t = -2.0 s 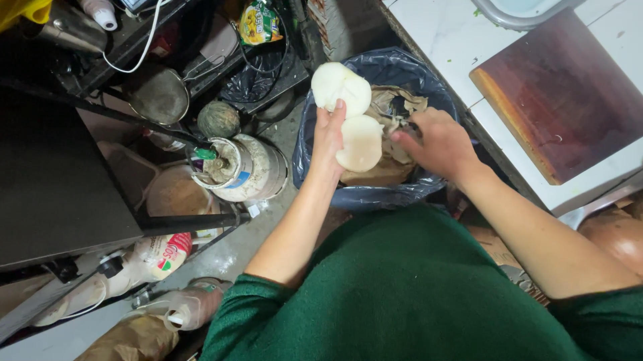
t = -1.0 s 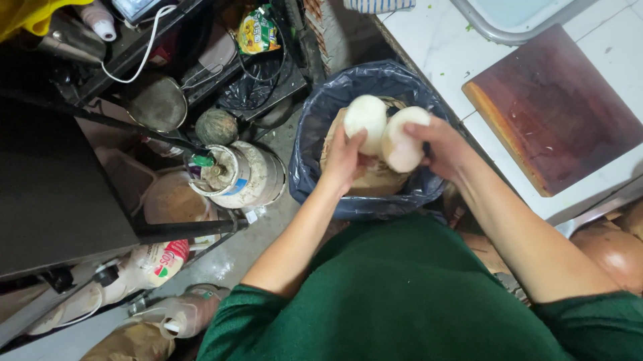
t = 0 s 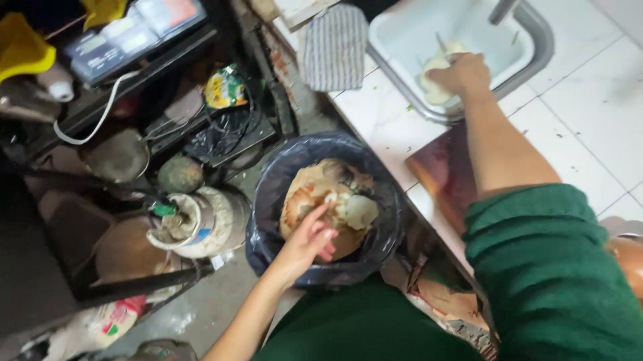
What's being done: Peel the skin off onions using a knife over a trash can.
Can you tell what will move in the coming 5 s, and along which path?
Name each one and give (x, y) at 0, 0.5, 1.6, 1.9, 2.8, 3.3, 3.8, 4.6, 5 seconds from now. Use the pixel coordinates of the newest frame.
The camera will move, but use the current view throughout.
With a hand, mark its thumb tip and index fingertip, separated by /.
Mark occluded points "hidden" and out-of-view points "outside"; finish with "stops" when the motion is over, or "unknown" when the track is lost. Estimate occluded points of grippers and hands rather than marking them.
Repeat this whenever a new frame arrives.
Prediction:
small kitchen knife: (444, 50) (429, 60) (552, 284) outside (373, 247) (333, 233) (319, 212) hidden hidden
whole onion: hidden (638, 265) (638, 265) (599, 241) (315, 242) (308, 249) (311, 244) (299, 222) (306, 239)
peeled onion half: (449, 60) (432, 77) (447, 75) (447, 75) (447, 75) (447, 75) hidden hidden hidden
peeled onion half: (436, 84) (433, 91) (427, 114) stops
left hand: (328, 235)/(326, 207) (324, 235)/(322, 209) (331, 253)/(334, 232) (332, 262)/(336, 240) (307, 234)/(302, 207) (313, 246)/(303, 206) (314, 242)/(303, 206) (312, 223)/(282, 197) (296, 224)/(299, 202)
right hand: (430, 77)/(452, 63) (420, 85)/(437, 75) (578, 314)/(566, 273) (565, 251)/(624, 219) (365, 242)/(349, 252) (344, 244)/(358, 243) (328, 274)/(349, 226) (325, 236)/(343, 237) (322, 246)/(342, 251)

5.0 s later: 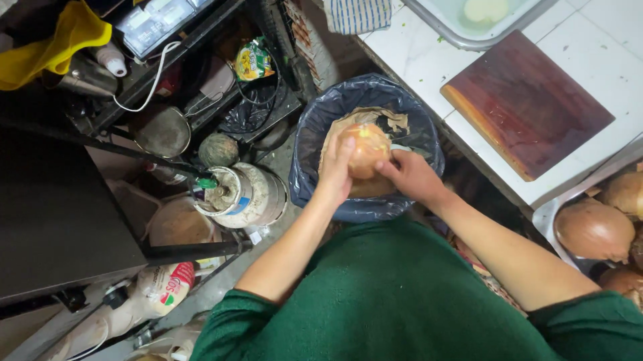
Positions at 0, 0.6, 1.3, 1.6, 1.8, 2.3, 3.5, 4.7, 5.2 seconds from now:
small kitchen knife: hidden hidden hidden hidden (392, 133) (400, 111) (368, 132) hidden (353, 155)
whole onion: (364, 149) (357, 145) (362, 149) (346, 142) (345, 142) (367, 150) (360, 158) (351, 143) (348, 146)
left hand: (354, 135)/(352, 122) (372, 156)/(334, 123) (351, 131)/(345, 126) (333, 125)/(328, 130) (327, 120)/(328, 129) (348, 132)/(348, 140) (335, 133)/(350, 135) (352, 138)/(330, 120) (328, 128)/(327, 130)
right hand: (376, 166)/(394, 173) (373, 159)/(373, 180) (383, 135)/(397, 159) (385, 140)/(413, 151) (388, 166)/(414, 142) (387, 125)/(392, 143) (362, 180)/(391, 156) (371, 138)/(379, 169) (360, 155)/(387, 161)

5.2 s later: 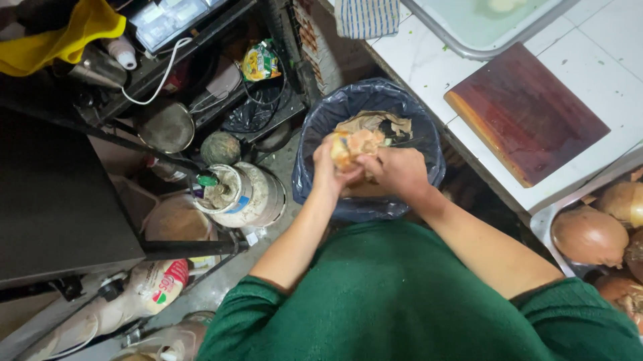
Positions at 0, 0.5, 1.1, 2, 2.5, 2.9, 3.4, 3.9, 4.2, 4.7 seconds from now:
small kitchen knife: (354, 160) (366, 147) (364, 142) (367, 142) (367, 146) (356, 169) (366, 143) (357, 164) (376, 145) (366, 136)
whole onion: (348, 151) (350, 155) (354, 153) (353, 150) (358, 150) (354, 150) (353, 150) (349, 144) (335, 143) (355, 153)
left hand: (329, 133)/(328, 135) (332, 134)/(348, 140) (336, 132)/(352, 137) (329, 130)/(350, 133) (334, 132)/(346, 133) (330, 134)/(337, 137) (333, 131)/(353, 137) (329, 123)/(347, 130) (310, 123)/(333, 131) (332, 129)/(364, 145)
right hand: (361, 160)/(386, 168) (361, 168)/(385, 166) (362, 154)/(377, 170) (356, 170)/(386, 163) (360, 165)/(384, 160) (360, 174)/(382, 173) (364, 167)/(385, 151) (358, 166)/(382, 169) (374, 170)/(397, 156) (365, 160)/(388, 155)

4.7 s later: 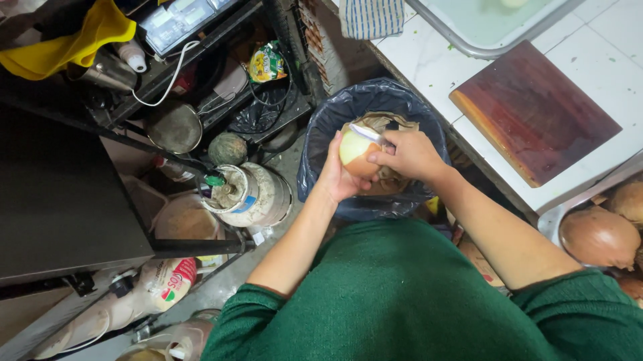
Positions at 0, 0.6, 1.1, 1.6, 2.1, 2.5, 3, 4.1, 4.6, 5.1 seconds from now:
small kitchen knife: (372, 135) (386, 161) (368, 133) (369, 136) (366, 139) (389, 128) (386, 122) (380, 137) (373, 158) (363, 135)
whole onion: (361, 152) (335, 142) (354, 150) (358, 152) (355, 150) (329, 143) (330, 146) (350, 142) (330, 137) (356, 143)
left hand: (338, 128)/(370, 144) (310, 125)/(331, 132) (318, 128)/(363, 141) (335, 127)/(365, 141) (336, 128)/(358, 139) (299, 132)/(324, 131) (300, 138)/(330, 135) (320, 123)/(351, 132) (300, 125)/(332, 132) (331, 126)/(353, 129)
right hand: (371, 159)/(394, 154) (383, 173)/(404, 169) (366, 154)/(384, 150) (368, 155)/(389, 153) (372, 147)/(392, 160) (386, 142)/(406, 148) (385, 141)/(401, 145) (381, 154)/(404, 153) (374, 168)/(396, 164) (360, 155)/(393, 150)

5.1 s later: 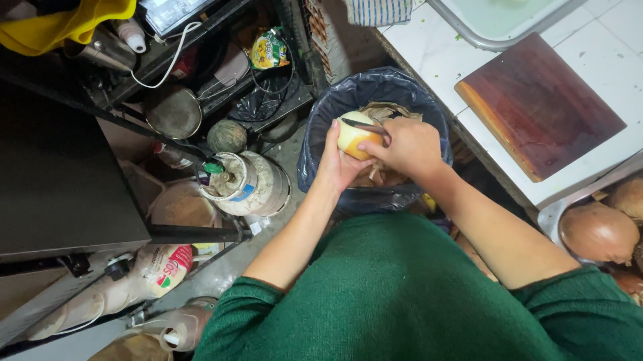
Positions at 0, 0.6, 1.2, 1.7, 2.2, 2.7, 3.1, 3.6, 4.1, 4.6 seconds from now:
small kitchen knife: (367, 127) (374, 161) (381, 135) (376, 124) (364, 125) (361, 129) (374, 137) (399, 125) (391, 122) (383, 119)
whole onion: (359, 135) (353, 136) (360, 142) (357, 140) (345, 135) (343, 134) (343, 135) (325, 131) (346, 133) (335, 137)
left hand: (335, 117)/(357, 122) (333, 115)/(341, 126) (343, 122)/(347, 130) (343, 131)/(336, 137) (329, 126)/(328, 128) (327, 124)/(327, 125) (317, 115)/(332, 116) (297, 117)/(321, 110) (346, 136)/(326, 116) (308, 126)/(331, 125)
right hand: (362, 148)/(396, 144) (375, 169)/(399, 164) (380, 145)/(411, 147) (379, 150)/(386, 148) (364, 148)/(375, 145) (354, 154)/(368, 144) (361, 149)/(372, 148) (394, 146)/(405, 149) (368, 135)/(371, 139) (384, 135)/(397, 139)

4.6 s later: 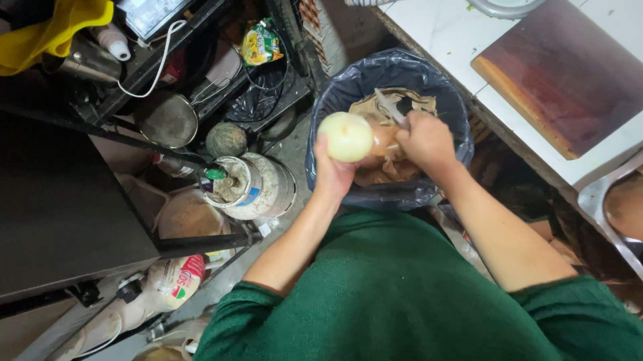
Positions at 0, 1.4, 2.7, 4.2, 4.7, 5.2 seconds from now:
small kitchen knife: (393, 110) (407, 114) (417, 97) (378, 111) (370, 107) (370, 106)
whole onion: (345, 136) (368, 132) (383, 118) (359, 124) stops
left hand: (314, 130)/(339, 124) (333, 116)/(350, 115) (333, 117)/(375, 124) (348, 104)/(343, 103) (338, 109)/(340, 108) (341, 114)/(333, 116)
right hand: (396, 128)/(410, 130) (396, 123)/(398, 144) (398, 118)/(404, 119) (375, 143)/(407, 127) (373, 146)/(401, 121) (371, 139)/(401, 121)

